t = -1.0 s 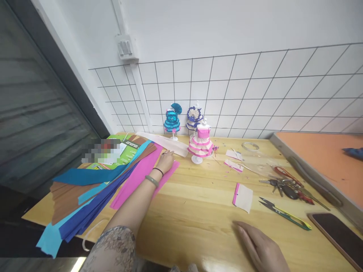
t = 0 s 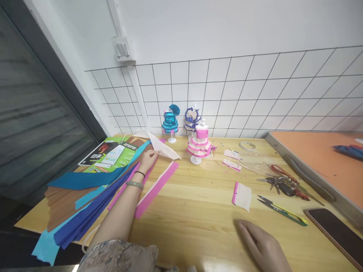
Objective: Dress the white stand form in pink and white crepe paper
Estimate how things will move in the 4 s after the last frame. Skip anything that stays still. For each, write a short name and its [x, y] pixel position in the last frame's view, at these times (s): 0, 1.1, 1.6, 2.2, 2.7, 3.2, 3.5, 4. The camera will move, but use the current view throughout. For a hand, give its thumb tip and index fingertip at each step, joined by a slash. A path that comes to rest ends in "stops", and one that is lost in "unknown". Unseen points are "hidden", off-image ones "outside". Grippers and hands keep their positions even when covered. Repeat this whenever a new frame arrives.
large pale pink crepe paper sheet: [162, 148] [159, 153] [163, 155] [180, 181] [180, 184] [147, 177] [135, 184] [135, 185]
small white crepe piece with pink edge: [242, 196] [242, 196] [242, 196] [242, 196] [242, 196] [242, 196] [237, 195] [215, 207]
left hand: [158, 152]/[160, 155] [175, 172]/[178, 165] [166, 172]/[169, 163] [182, 217]/[188, 204] [172, 216]/[179, 211] [130, 189]/[133, 184] [110, 191]/[116, 188] [214, 220]/[213, 189]
right hand: [240, 229]/[235, 226] [239, 232]/[236, 227] [240, 232]/[236, 228] [224, 216]/[223, 218] [227, 214]/[223, 209] [250, 214]/[241, 205] [249, 210]/[242, 204] [226, 202]/[223, 196]

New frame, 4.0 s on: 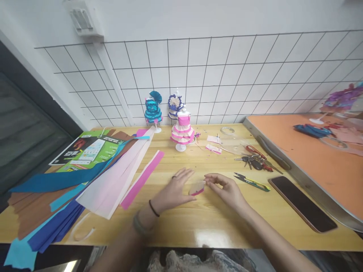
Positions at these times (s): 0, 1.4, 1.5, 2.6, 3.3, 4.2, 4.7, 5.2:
small white crepe piece with pink edge: [197, 188] [189, 173] [189, 171] [183, 174] [183, 165] [181, 164] [182, 171] [181, 170]
left hand: [196, 199]/[195, 172] [193, 177]/[186, 163] [190, 174]/[184, 162] [188, 171]/[189, 168] [184, 168]/[185, 165] [185, 170]/[186, 167] [186, 173]/[183, 163] [186, 174]/[184, 163]
right hand: [206, 182]/[204, 178] [196, 169]/[196, 161] [199, 167]/[199, 159] [192, 175]/[188, 165] [203, 163]/[202, 158] unknown

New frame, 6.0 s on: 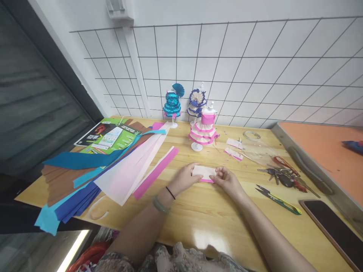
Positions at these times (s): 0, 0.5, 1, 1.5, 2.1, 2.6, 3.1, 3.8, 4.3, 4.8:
small white crepe piece with pink edge: [204, 174] [219, 171] [229, 173] stops
long pink crepe strip with white edge: [155, 172] [158, 169] [162, 165] [195, 184] [201, 179] [204, 173] [208, 165] [208, 164] [204, 164] [202, 166]
left hand: [202, 177]/[201, 164] [165, 156]/[160, 151] [171, 159]/[171, 162] [202, 183]/[201, 182] [197, 186]/[199, 180] [189, 177]/[183, 177] [185, 161]/[182, 161] [180, 155]/[178, 154] [177, 153]/[174, 150] [179, 155]/[174, 150]
right hand: [211, 176]/[216, 172] [224, 173]/[224, 166] [230, 169]/[229, 164] [216, 177]/[212, 168] [225, 170]/[224, 168] [234, 165]/[234, 163] [238, 164]/[236, 163] [237, 164]/[236, 162] [233, 166]/[233, 161] [231, 167]/[230, 161]

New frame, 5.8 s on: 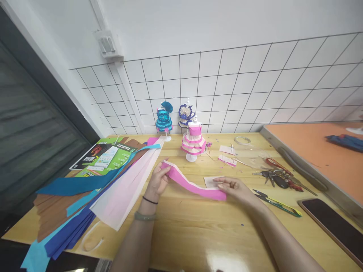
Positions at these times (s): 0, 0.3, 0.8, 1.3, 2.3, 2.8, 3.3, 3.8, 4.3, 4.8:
long pink crepe strip with white edge: [192, 187] [184, 193] [194, 223] [201, 212] [199, 212] [196, 207] stops
white stand form with pink and white dress: [193, 141] [193, 141] [193, 141] [193, 141] [193, 141] [193, 141] [194, 140] [194, 141] [192, 149] [198, 155]
left hand: [170, 167]/[167, 157] [164, 165]/[163, 155] [199, 188]/[191, 168] [210, 202]/[202, 179] [209, 213]/[214, 206] [192, 173]/[190, 172] [198, 139]/[192, 129] [198, 136]/[195, 130] [194, 143]/[192, 136] [202, 151]/[200, 144]
right hand: [218, 187]/[212, 184] [220, 211]/[209, 208] [207, 190]/[200, 186] [220, 176]/[219, 171] [214, 187]/[210, 179] [205, 202]/[205, 204] [204, 203]/[203, 202] [205, 203]/[202, 201] [205, 202]/[202, 199] [217, 173]/[216, 178]

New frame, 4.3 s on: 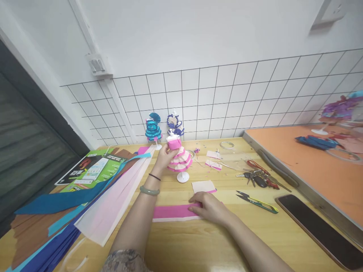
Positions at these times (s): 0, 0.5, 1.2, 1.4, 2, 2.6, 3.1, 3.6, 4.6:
white stand form with pink and white dress: [179, 156] [183, 161] stops
left hand: [179, 150]/[177, 144] [186, 157]/[185, 151] [183, 158]/[182, 148] [181, 155]/[179, 149] [183, 155]/[180, 154] [182, 155]/[180, 155] [183, 155]/[181, 155] [183, 157]/[180, 157] [183, 158]/[186, 152]
right hand: [191, 207]/[190, 204] [199, 177]/[199, 182] [187, 155]/[187, 151] [188, 154]/[186, 151] [188, 156]/[183, 153] [191, 156]/[191, 153] [190, 157]/[188, 155] [189, 157]/[191, 156] [186, 158]/[185, 156]

